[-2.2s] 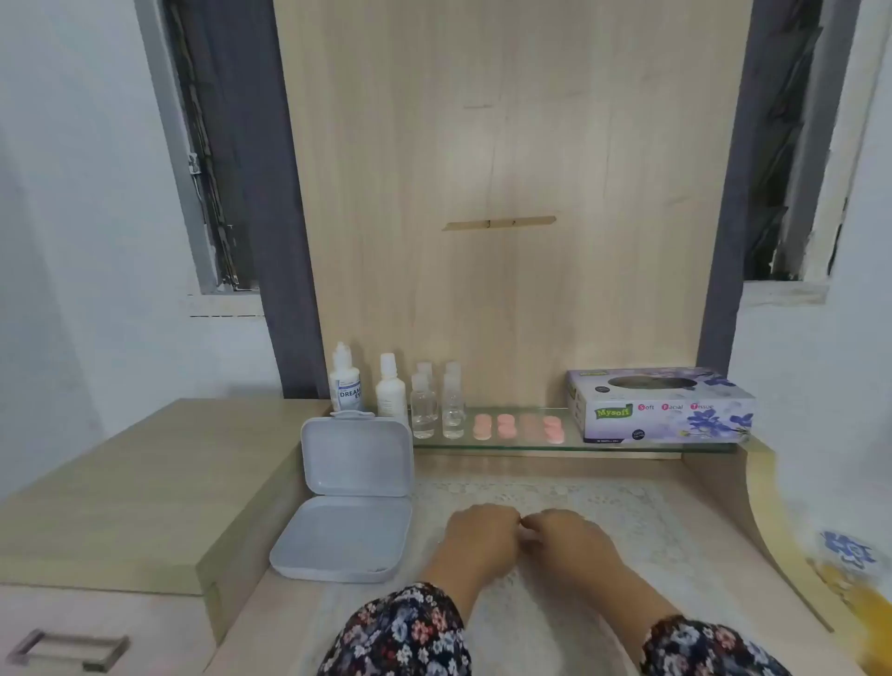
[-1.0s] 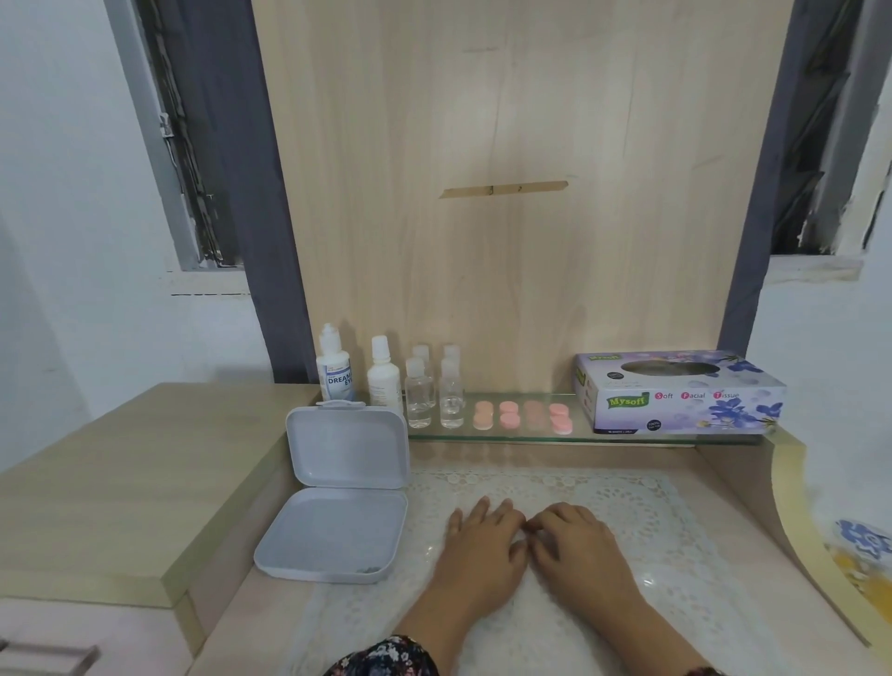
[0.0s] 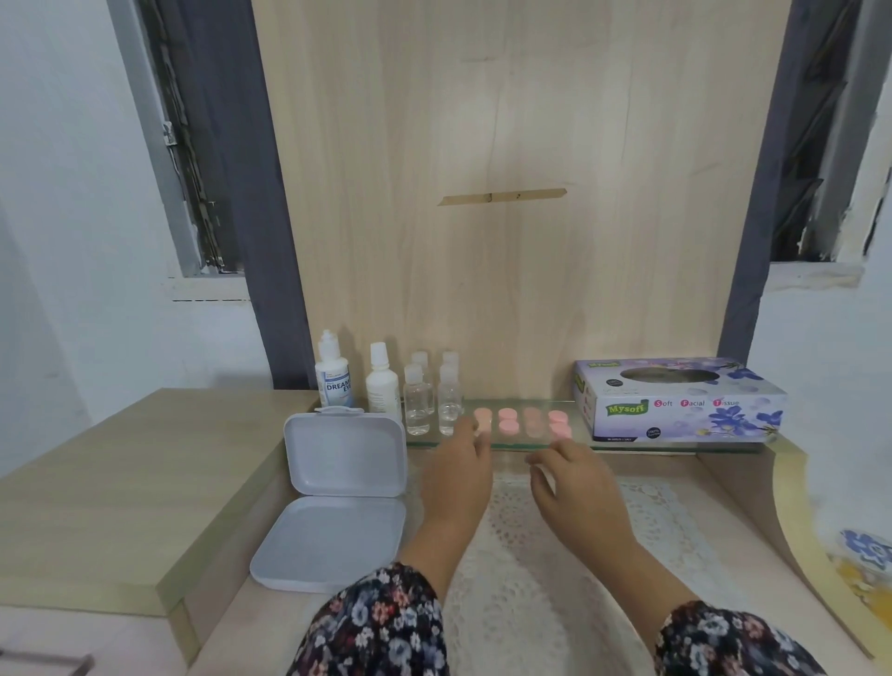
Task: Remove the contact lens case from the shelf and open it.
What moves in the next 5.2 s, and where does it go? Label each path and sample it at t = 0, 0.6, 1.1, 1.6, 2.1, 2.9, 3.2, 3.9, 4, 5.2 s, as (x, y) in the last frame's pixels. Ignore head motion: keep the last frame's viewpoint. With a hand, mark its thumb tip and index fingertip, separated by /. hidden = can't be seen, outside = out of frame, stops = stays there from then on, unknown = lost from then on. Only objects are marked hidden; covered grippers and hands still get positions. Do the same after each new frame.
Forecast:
white contact lens case base: (482, 425) (484, 425) (494, 452) (530, 534) (531, 535) (531, 534) (530, 533) (530, 534) stops
peach lens case cap: (482, 425) (484, 424) (490, 456) (520, 531) (519, 529) (519, 528) (518, 527) (518, 528) (517, 523) (506, 511)
peach lens case cap: (482, 414) (483, 414) (494, 440) (538, 526) (541, 528) (542, 527) (542, 528) (542, 529) (543, 529) (537, 535)
left hand: (483, 426)/(480, 421) (484, 424)/(476, 431) (499, 461)/(494, 462) (525, 529)/(526, 520) (519, 523)/(521, 499) (511, 527)/(518, 495) (509, 528)/(518, 489) (515, 529)/(522, 490) (514, 525)/(520, 496) (524, 536)/(514, 518)
right hand: (538, 479)/(532, 468) (529, 454)/(521, 450) (549, 510)/(536, 498) (540, 534)/(536, 502) (540, 534)/(531, 520) (539, 538)/(532, 523) (539, 538)/(533, 523) (540, 539)/(534, 522) (540, 538)/(533, 521) (519, 543)/(528, 526)

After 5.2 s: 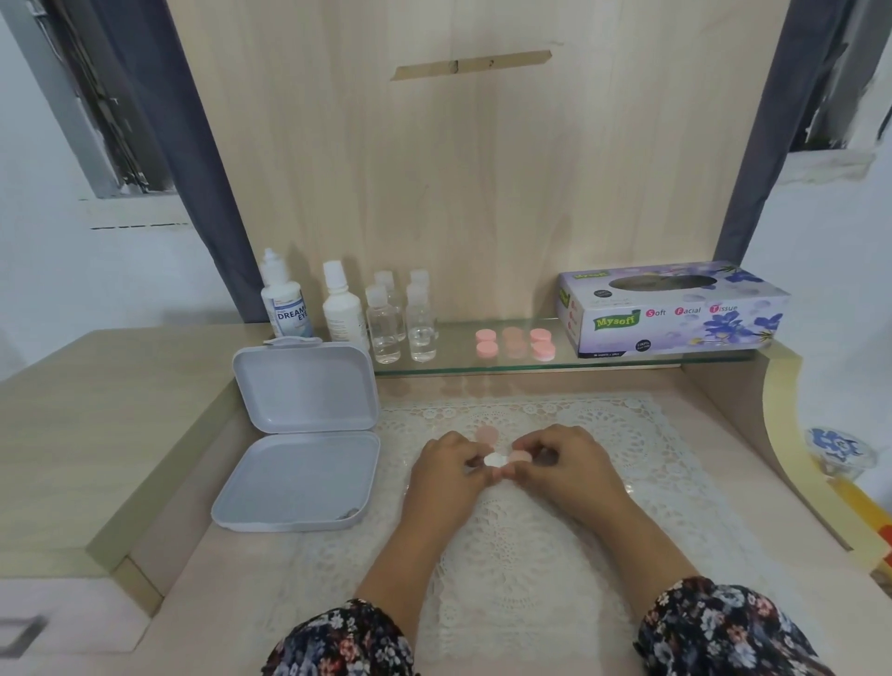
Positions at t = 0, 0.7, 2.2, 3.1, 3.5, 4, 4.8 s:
white contact lens case base: (507, 461) (506, 463) (505, 460) (402, 434) (331, 443) (335, 449) (514, 468)
peach lens case cap: (520, 457) (518, 459) (521, 435) stops
left hand: (506, 459)/(495, 442) (499, 460)/(494, 442) (496, 458)/(494, 442) (396, 441)/(388, 436) (322, 456)/(322, 436) (320, 479)/(320, 457) (505, 463)/(496, 445)
right hand: (501, 466)/(510, 449) (518, 460)/(512, 418) (554, 442)/(527, 432) (532, 422)/(514, 420) (442, 456)/(423, 456) (445, 461)/(424, 463) (568, 452)/(546, 445)

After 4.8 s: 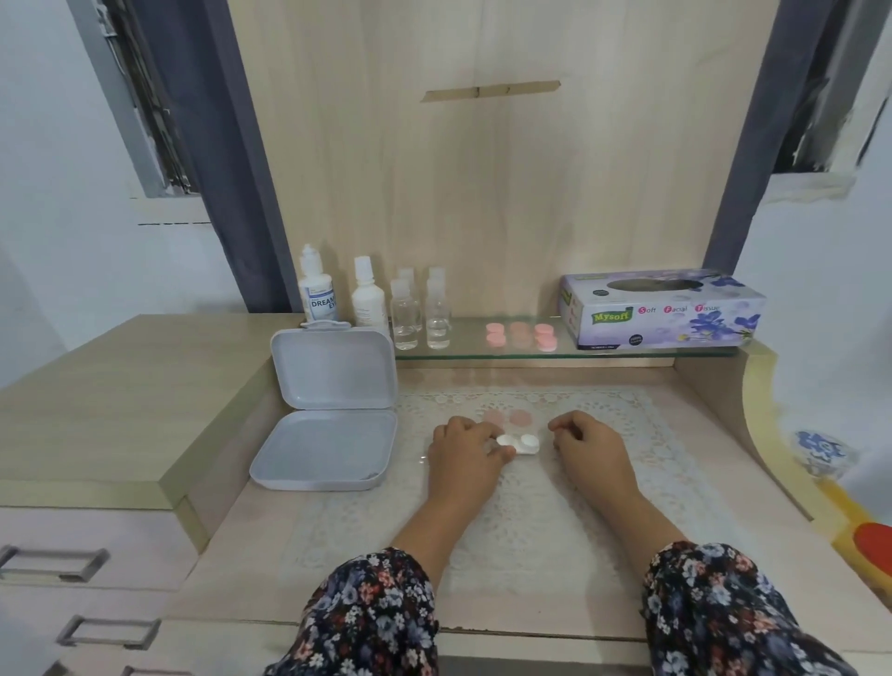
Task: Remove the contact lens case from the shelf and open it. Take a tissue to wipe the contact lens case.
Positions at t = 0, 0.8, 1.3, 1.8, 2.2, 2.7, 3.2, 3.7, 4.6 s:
white tissue: hidden hidden hidden hidden hidden (655, 242) (525, 414) (503, 440) (504, 445)
left hand: (509, 440)/(501, 426) (511, 406)/(512, 394) (588, 304)/(584, 311) (590, 302)/(590, 303) (589, 300)/(592, 298) (585, 301)/(590, 299) (531, 377)/(538, 393) (493, 438)/(508, 438) (501, 434)/(502, 431)
right hand: (565, 432)/(546, 426) (585, 411)/(569, 403) (652, 280)/(635, 275) (645, 290)/(646, 294) (649, 276)/(635, 271) (715, 229)/(719, 212) (549, 406)/(564, 375) (523, 444)/(528, 429) (531, 439)/(531, 424)

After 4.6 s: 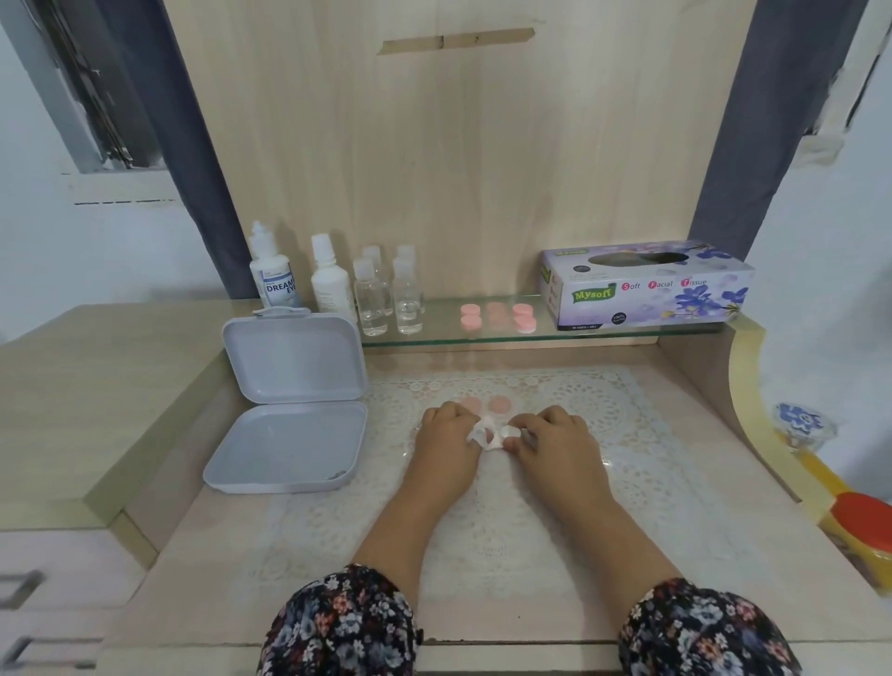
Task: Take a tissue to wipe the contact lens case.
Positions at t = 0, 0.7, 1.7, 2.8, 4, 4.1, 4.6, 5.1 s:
white tissue: (482, 433) hidden (493, 427) (497, 429) (520, 437) (513, 433) (512, 421) (519, 434)
left hand: (478, 423)/(479, 419) (483, 468)/(500, 416) (483, 467)/(489, 470) (485, 444)/(494, 411) (500, 428)/(512, 418) (503, 426)/(516, 423) (499, 422)/(508, 406) (493, 449)/(506, 447)
right hand: (510, 427)/(510, 410) (514, 430)/(514, 413) (510, 429)/(513, 415) (507, 429)/(513, 414) (515, 436)/(510, 423) (511, 436)/(508, 423) (512, 442)/(513, 444) (516, 435)/(506, 430)

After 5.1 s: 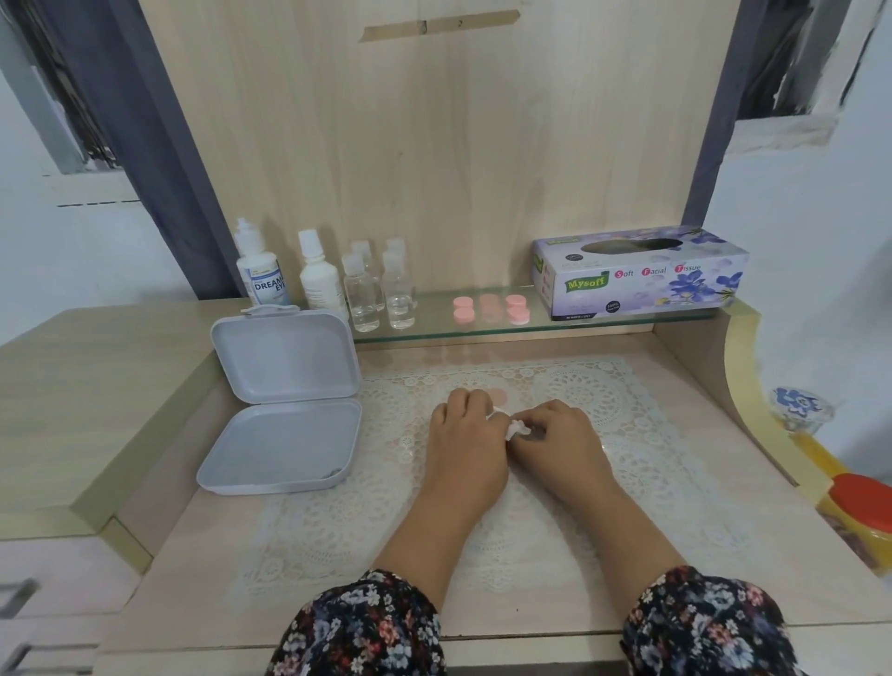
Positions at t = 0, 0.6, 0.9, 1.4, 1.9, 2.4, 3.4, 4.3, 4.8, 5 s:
white contact lens case base: hidden hidden hidden (496, 432) hidden hidden hidden hidden (502, 406) (500, 409)
white tissue: (514, 426) (506, 419) (510, 423) (476, 400) (511, 417) (510, 419) (506, 415) (506, 412) (469, 406) (462, 404)
left hand: (489, 442)/(502, 440) (492, 429)/(510, 415) (490, 444)/(519, 409) (466, 402)/(473, 386) (482, 452)/(507, 428) (495, 414)/(504, 403) (495, 413)/(503, 403) (500, 413)/(504, 397) (470, 398)/(470, 386) (474, 400)/(466, 385)
right hand: (512, 428)/(502, 422) (507, 431)/(508, 433) (509, 432)/(517, 442) (503, 433)/(501, 420) (502, 432)/(510, 440) (507, 434)/(510, 439) (503, 434)/(504, 430) (504, 434)/(511, 439) (509, 422)/(508, 404) (507, 425)/(504, 403)

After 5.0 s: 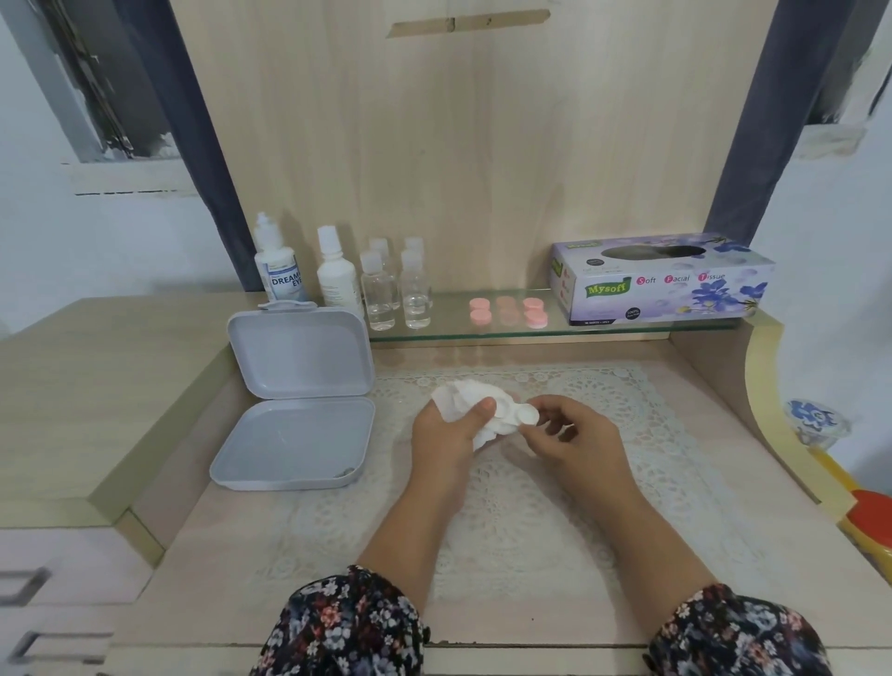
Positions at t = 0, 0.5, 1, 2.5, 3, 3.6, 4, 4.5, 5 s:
white contact lens case base: (516, 414) (516, 413) (521, 406) (520, 408) (519, 410) (513, 409) (509, 402) (511, 402) (499, 399)
white tissue: (477, 407) (482, 405) (488, 417) (517, 405) (521, 428) (526, 408) (528, 419) (526, 416) (512, 399)
left hand: (490, 403)/(482, 388) (468, 399)/(478, 390) (477, 403)/(485, 393) (516, 413)/(518, 386) (516, 415)/(515, 389) (518, 415)/(528, 391) (510, 409)/(511, 383) (513, 409)/(514, 383) (501, 404)/(504, 381)
right hand: (523, 430)/(520, 407) (525, 429)/(523, 407) (530, 426)/(528, 406) (542, 404)/(544, 387) (539, 408)/(542, 393) (537, 407)/(518, 393) (530, 403)/(534, 385) (530, 402)/(530, 388) (516, 403)/(513, 376)

